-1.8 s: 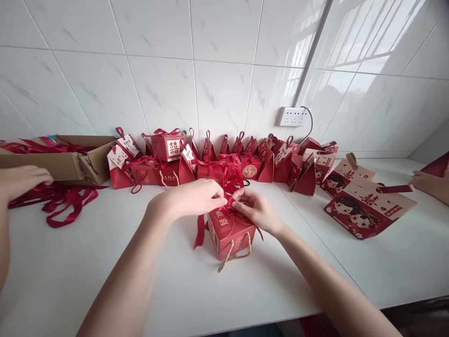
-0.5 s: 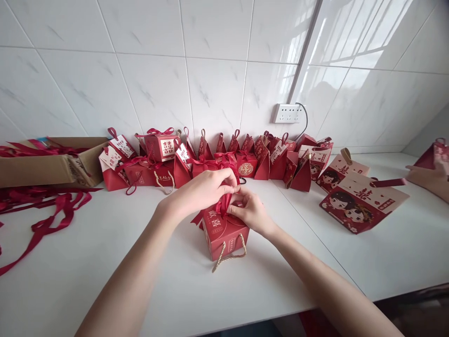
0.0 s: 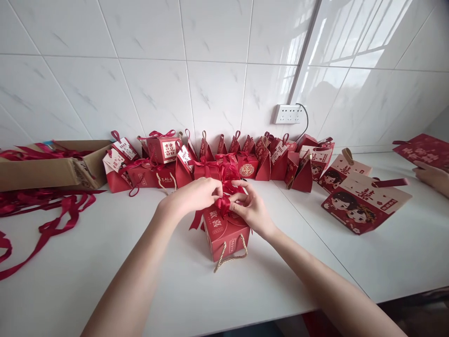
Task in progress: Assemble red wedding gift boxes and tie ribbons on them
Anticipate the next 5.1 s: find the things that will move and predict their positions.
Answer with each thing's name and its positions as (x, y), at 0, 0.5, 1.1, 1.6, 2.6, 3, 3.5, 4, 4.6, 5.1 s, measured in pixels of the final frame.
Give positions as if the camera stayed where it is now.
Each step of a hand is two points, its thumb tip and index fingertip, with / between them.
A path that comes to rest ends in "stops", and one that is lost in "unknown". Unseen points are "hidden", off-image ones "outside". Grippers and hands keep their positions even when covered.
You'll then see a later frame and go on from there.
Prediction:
red satin bow ribbon: (224, 203) (223, 204) (223, 206) (222, 207) (224, 209) (225, 210) (224, 211) (225, 215) (226, 217) (228, 220)
left hand: (216, 198)/(218, 202) (221, 212)/(223, 216) (223, 203)/(225, 220) (217, 202)/(215, 220) (209, 218)/(196, 228) (212, 215)/(202, 227) (211, 217)/(198, 229) (210, 222)/(197, 228) (208, 224)/(197, 229) (224, 217)/(222, 220)
right hand: (225, 204)/(230, 187) (226, 204)/(226, 205) (226, 204)/(226, 204) (223, 216)/(227, 218) (237, 214)/(239, 216) (232, 201)/(259, 220) (231, 214)/(234, 223) (243, 222)/(255, 226) (246, 216)/(257, 223) (224, 209)/(225, 213)

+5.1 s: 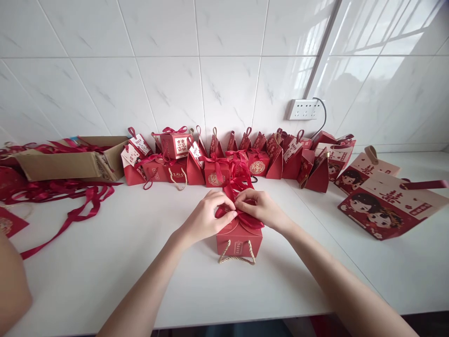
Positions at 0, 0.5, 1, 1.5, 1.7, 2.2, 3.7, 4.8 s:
red gift box with gold rope handles: (239, 234) (239, 235) (238, 233) (239, 232) (239, 232) (239, 232) (239, 232) (223, 234)
red satin bow ribbon: (238, 214) (239, 214) (240, 213) (237, 213) (239, 211) (238, 211) (238, 213) (223, 221)
left hand: (235, 212)/(232, 214) (236, 215)/(236, 218) (235, 214)/(238, 208) (232, 212)/(242, 202) (234, 212)/(238, 200) (223, 201)/(217, 180) (222, 219)/(205, 222) (216, 193)/(216, 201)
right hand: (234, 203)/(236, 208) (235, 193)/(238, 202) (254, 207)/(257, 213) (239, 189)/(241, 196) (251, 183)/(259, 196) (250, 216)/(266, 220) (262, 218)/(274, 217) (243, 231)/(263, 231)

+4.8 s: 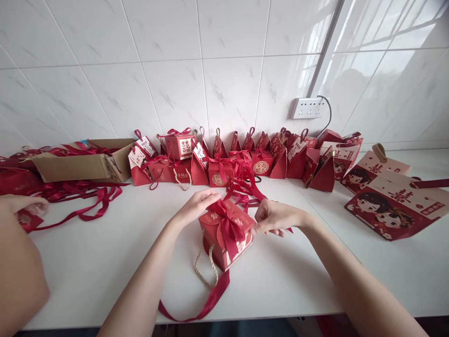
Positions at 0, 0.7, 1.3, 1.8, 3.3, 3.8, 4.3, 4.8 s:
red gift box with gold rope handles: (227, 233) (238, 210) (230, 195) (204, 176) (234, 198) (233, 203) stops
red satin bow ribbon: (227, 220) (237, 196) (226, 180) (190, 165) (231, 193) (234, 203) stops
long red satin ribbon: (213, 300) (213, 300) (238, 261) (249, 197) (272, 210) stops
left hand: (220, 193)/(220, 201) (224, 197)/(221, 190) (226, 199)/(211, 175) (200, 179)/(180, 165) (226, 215)/(224, 182) (232, 202)/(232, 201) (228, 202)/(226, 203) (228, 201)/(228, 203)
right hand: (247, 230)/(267, 230) (247, 194)/(258, 198) (248, 267)/(248, 261) (254, 191)/(256, 195) (236, 214)/(228, 218) (220, 247)/(221, 240) (226, 236)/(221, 247) (219, 241)/(220, 253)

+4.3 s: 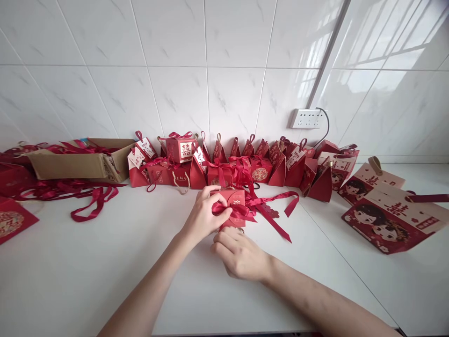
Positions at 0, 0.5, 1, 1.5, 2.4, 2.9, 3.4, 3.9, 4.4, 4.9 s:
red gift box with gold rope handles: (229, 209) (231, 209) (230, 208) (228, 207) (231, 207) (230, 206) (228, 206) (229, 205) (228, 205) (224, 199)
red satin bow ribbon: (231, 210) (231, 209) (229, 206) (226, 208) (230, 207) (229, 206) (227, 206) (227, 203) stops
left hand: (227, 208)/(225, 209) (227, 207)/(227, 209) (225, 206)/(226, 208) (223, 204)/(223, 207) (229, 207)/(227, 207) (218, 198)/(218, 205) (211, 198)/(214, 200) (210, 195)/(213, 196) (228, 203)/(215, 187) (226, 199)/(208, 189)
right hand: (223, 243)/(218, 255) (216, 248)/(217, 261) (247, 206)/(250, 213) (240, 212)/(253, 221) (238, 202)/(253, 214) (240, 201)/(252, 213) (242, 200)/(249, 213) (247, 196)/(253, 209) (237, 206)/(243, 203) (228, 216)/(239, 231)

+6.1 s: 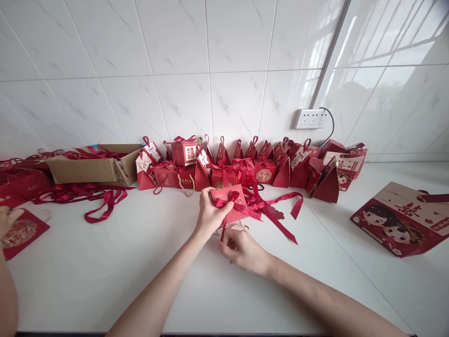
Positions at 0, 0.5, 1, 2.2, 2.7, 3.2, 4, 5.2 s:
red satin bow ribbon: (231, 205) (232, 208) (237, 211) (236, 208) (236, 207) (234, 204) (235, 210) (240, 214)
left hand: (229, 203)/(215, 193) (230, 202)/(215, 192) (236, 206)/(221, 193) (223, 200)/(220, 204) (221, 200)/(217, 200) (221, 198)/(218, 197) (236, 204)/(223, 190) (238, 205)/(225, 191)
right hand: (220, 249)/(228, 252) (241, 207)/(257, 217) (246, 197)/(258, 209) (250, 199)/(254, 208) (252, 195)/(254, 205) (235, 222)/(225, 218) (236, 236)/(222, 236) (250, 202)/(254, 208)

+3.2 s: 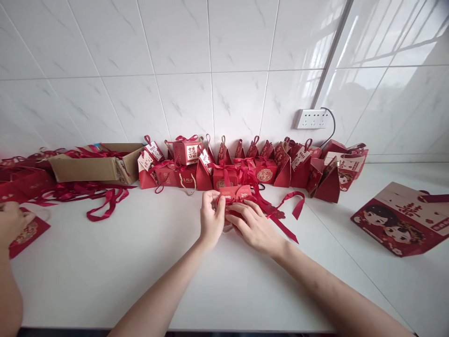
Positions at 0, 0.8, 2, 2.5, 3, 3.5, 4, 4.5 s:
red satin bow ribbon: (235, 203) (237, 209) (241, 212) (241, 212) (238, 207) (238, 208) (237, 202) (244, 209)
left hand: (222, 197)/(219, 196) (238, 203)/(225, 189) (239, 204)/(226, 190) (240, 203)/(226, 190) (223, 194)/(224, 199) (221, 194)/(224, 199) (234, 205)/(235, 206) (246, 220)/(250, 222)
right hand: (236, 221)/(226, 217) (238, 234)/(224, 234) (251, 201)/(255, 207) (250, 197)/(256, 207) (251, 197)/(253, 203) (245, 209)/(249, 186) (238, 223)/(254, 180) (240, 221)/(260, 183)

